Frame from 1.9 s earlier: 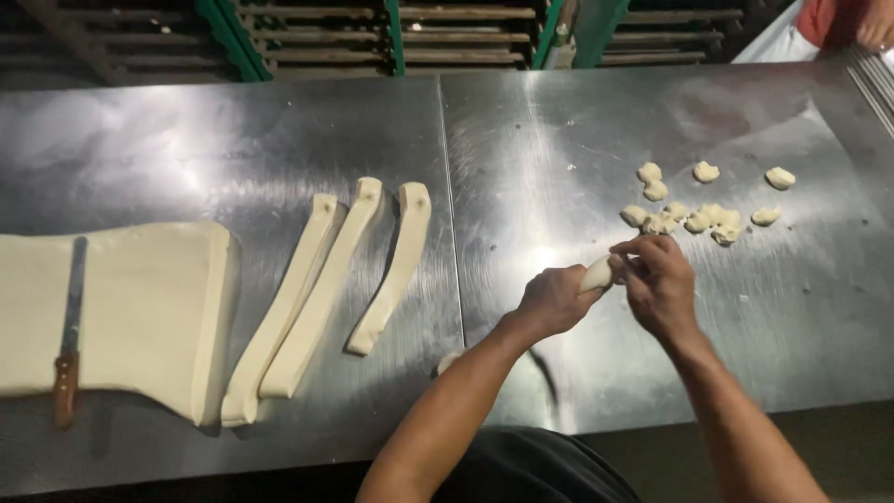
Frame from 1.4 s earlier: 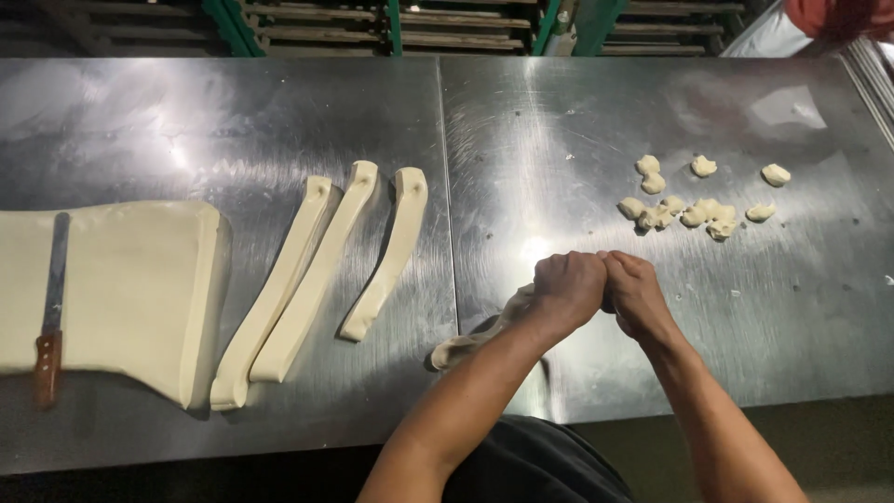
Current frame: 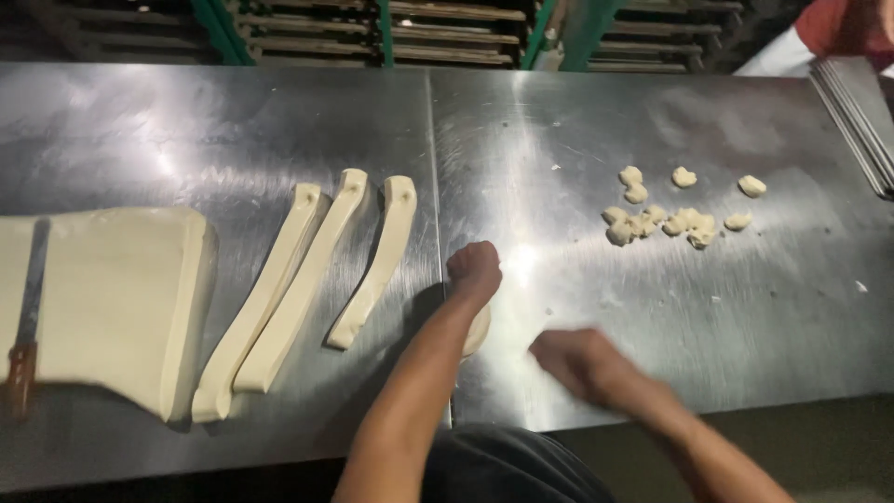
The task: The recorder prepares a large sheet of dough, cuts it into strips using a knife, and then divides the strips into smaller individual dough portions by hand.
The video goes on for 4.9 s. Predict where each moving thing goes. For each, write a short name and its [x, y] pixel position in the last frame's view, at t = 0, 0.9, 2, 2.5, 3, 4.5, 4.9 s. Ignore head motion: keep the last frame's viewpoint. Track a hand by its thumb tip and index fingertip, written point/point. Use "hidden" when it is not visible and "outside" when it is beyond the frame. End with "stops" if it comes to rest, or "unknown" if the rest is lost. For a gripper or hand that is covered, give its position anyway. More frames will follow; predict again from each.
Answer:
rolled dough rope: [476, 330] [484, 312] [487, 308] [479, 307] [526, 286] [538, 292] [546, 319]
left hand: [499, 269]/[497, 263] [558, 274]/[553, 276] [555, 282]/[548, 283] [546, 271]/[542, 275] [513, 290]/[529, 241] [538, 260]/[512, 227] [523, 344]/[494, 298]
right hand: [544, 325]/[561, 333] [571, 254]/[570, 277] [564, 251]/[566, 274] [560, 247]/[563, 273] [532, 296]/[531, 270] [543, 269]/[560, 236] [578, 337]/[594, 295]

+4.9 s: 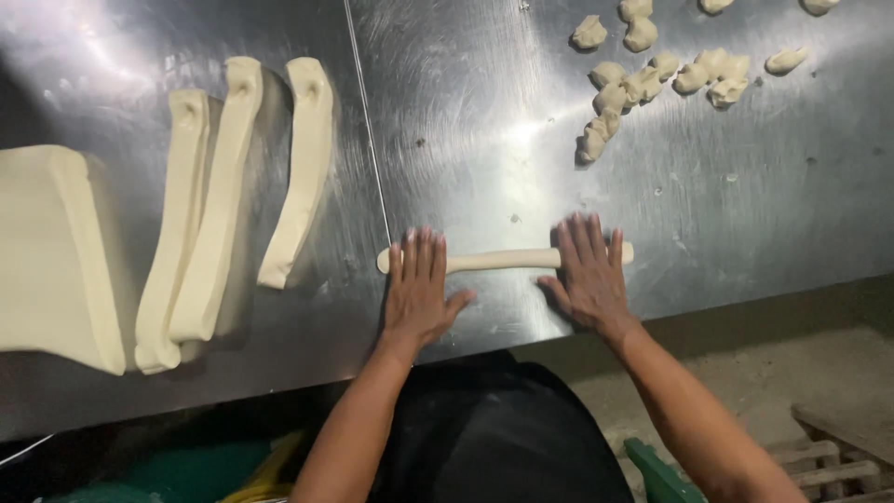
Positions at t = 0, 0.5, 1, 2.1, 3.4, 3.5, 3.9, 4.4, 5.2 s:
rolled dough rope: [503, 258] [475, 294] [460, 290] [424, 296] [553, 233] [562, 224] [482, 289] [482, 284] [482, 276]
left hand: [473, 291]/[439, 236] [541, 328]/[530, 270] [582, 272]/[572, 272] [548, 255]/[561, 194] [549, 260]/[551, 231] [569, 257]/[558, 251] [567, 254]/[563, 262] [498, 239]/[497, 170] [574, 236]/[571, 241]
right hand: [541, 278]/[566, 224] [594, 293]/[589, 277] [570, 254]/[561, 243] [553, 269]/[555, 242] [558, 244]/[560, 226] [576, 222]/[580, 207] [581, 218]/[581, 244] [533, 275]/[527, 242] [590, 208]/[566, 222]

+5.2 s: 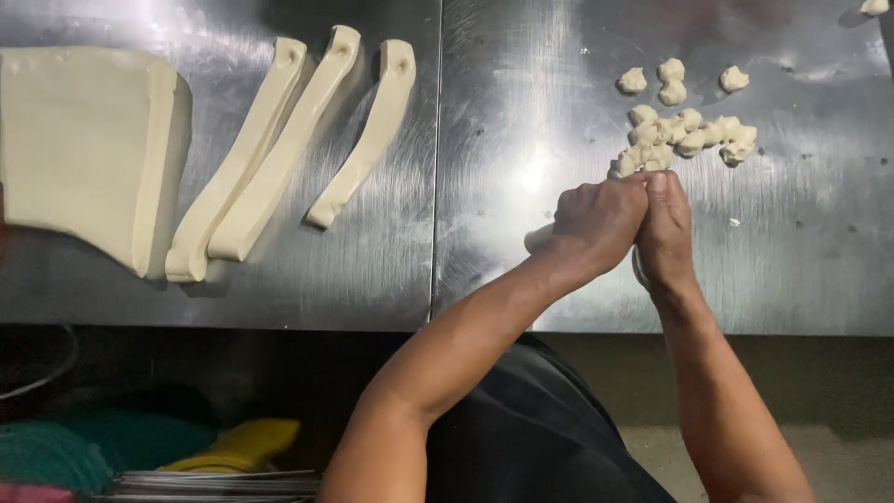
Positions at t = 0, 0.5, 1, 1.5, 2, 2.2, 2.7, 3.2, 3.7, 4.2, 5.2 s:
rolled dough rope: [541, 238] [570, 211] [604, 180] [524, 219] [591, 201] [610, 186] [531, 216] [518, 225] [507, 232] [507, 232] [553, 278]
left hand: [637, 201]/[630, 209] [531, 184]/[525, 185] [606, 202]/[592, 198] [609, 211]/[603, 217] [568, 213]/[576, 161] [603, 204]/[594, 191] [602, 212]/[594, 220] [492, 222]/[491, 204] [480, 281]/[469, 249] [495, 294]/[481, 277] [556, 288]/[550, 243]
right hand: [657, 177]/[633, 190] [571, 269]/[571, 288] [625, 162]/[633, 149] [629, 174]/[617, 199] [593, 207]/[602, 174] [617, 187]/[625, 170] [624, 180]/[617, 207] [588, 213]/[586, 184] [602, 288]/[623, 254] [608, 291]/[626, 252] [582, 282]/[581, 258]

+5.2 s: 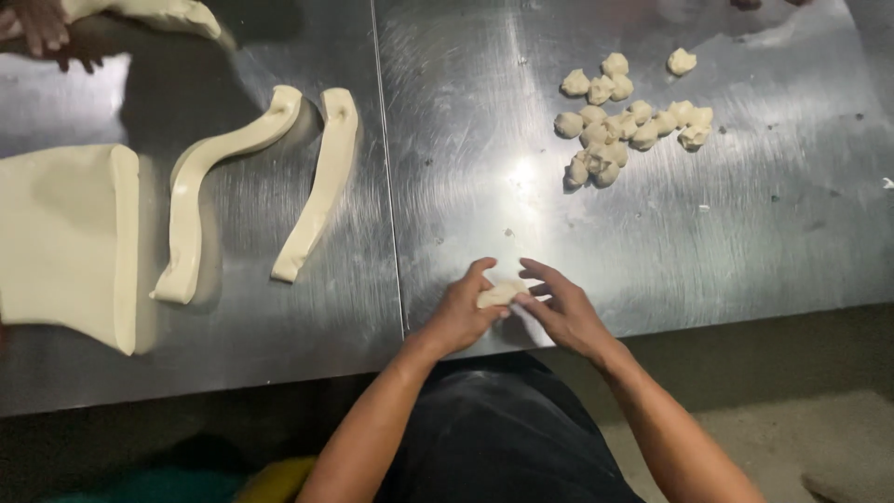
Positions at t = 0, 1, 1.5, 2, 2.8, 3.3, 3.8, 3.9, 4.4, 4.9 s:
rolled dough rope: [499, 295] hidden hidden hidden [379, 310] [355, 326] [348, 323] [334, 307] [475, 252] hidden
long flat dough strip: [327, 186] [327, 186] [327, 186] [327, 186] [327, 186] [327, 186] [327, 186] [327, 186] [327, 186] [317, 203]
left hand: [500, 305]/[489, 260] [544, 274]/[541, 276] [530, 262]/[528, 269] [448, 241]/[445, 245] [399, 298]/[380, 322] [378, 310]/[360, 332] [375, 309]/[351, 327] [362, 298]/[335, 307] [470, 290]/[468, 256] [314, 296]/[271, 257]
right hand: [524, 296]/[523, 271] [547, 235]/[536, 233] [544, 233]/[546, 262] [501, 340]/[506, 344] [532, 273]/[534, 250] [498, 285]/[494, 264] [562, 295]/[556, 278] [579, 290]/[575, 273] [490, 247]/[473, 249] [453, 182]/[466, 193]

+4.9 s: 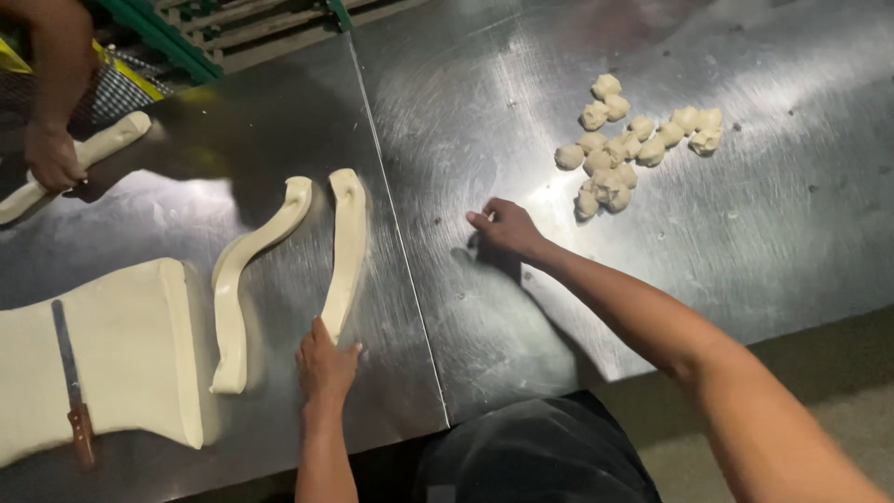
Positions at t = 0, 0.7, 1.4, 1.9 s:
long flat dough strip: [346, 258] [355, 223] [417, 311] [487, 305]
left hand: [358, 348]/[314, 317] [376, 238]/[327, 215] [368, 350]/[348, 293] [342, 351]/[350, 322]
right hand: [470, 215]/[486, 222] [418, 235]/[412, 210] [506, 288]/[461, 259] [620, 296]/[613, 272]

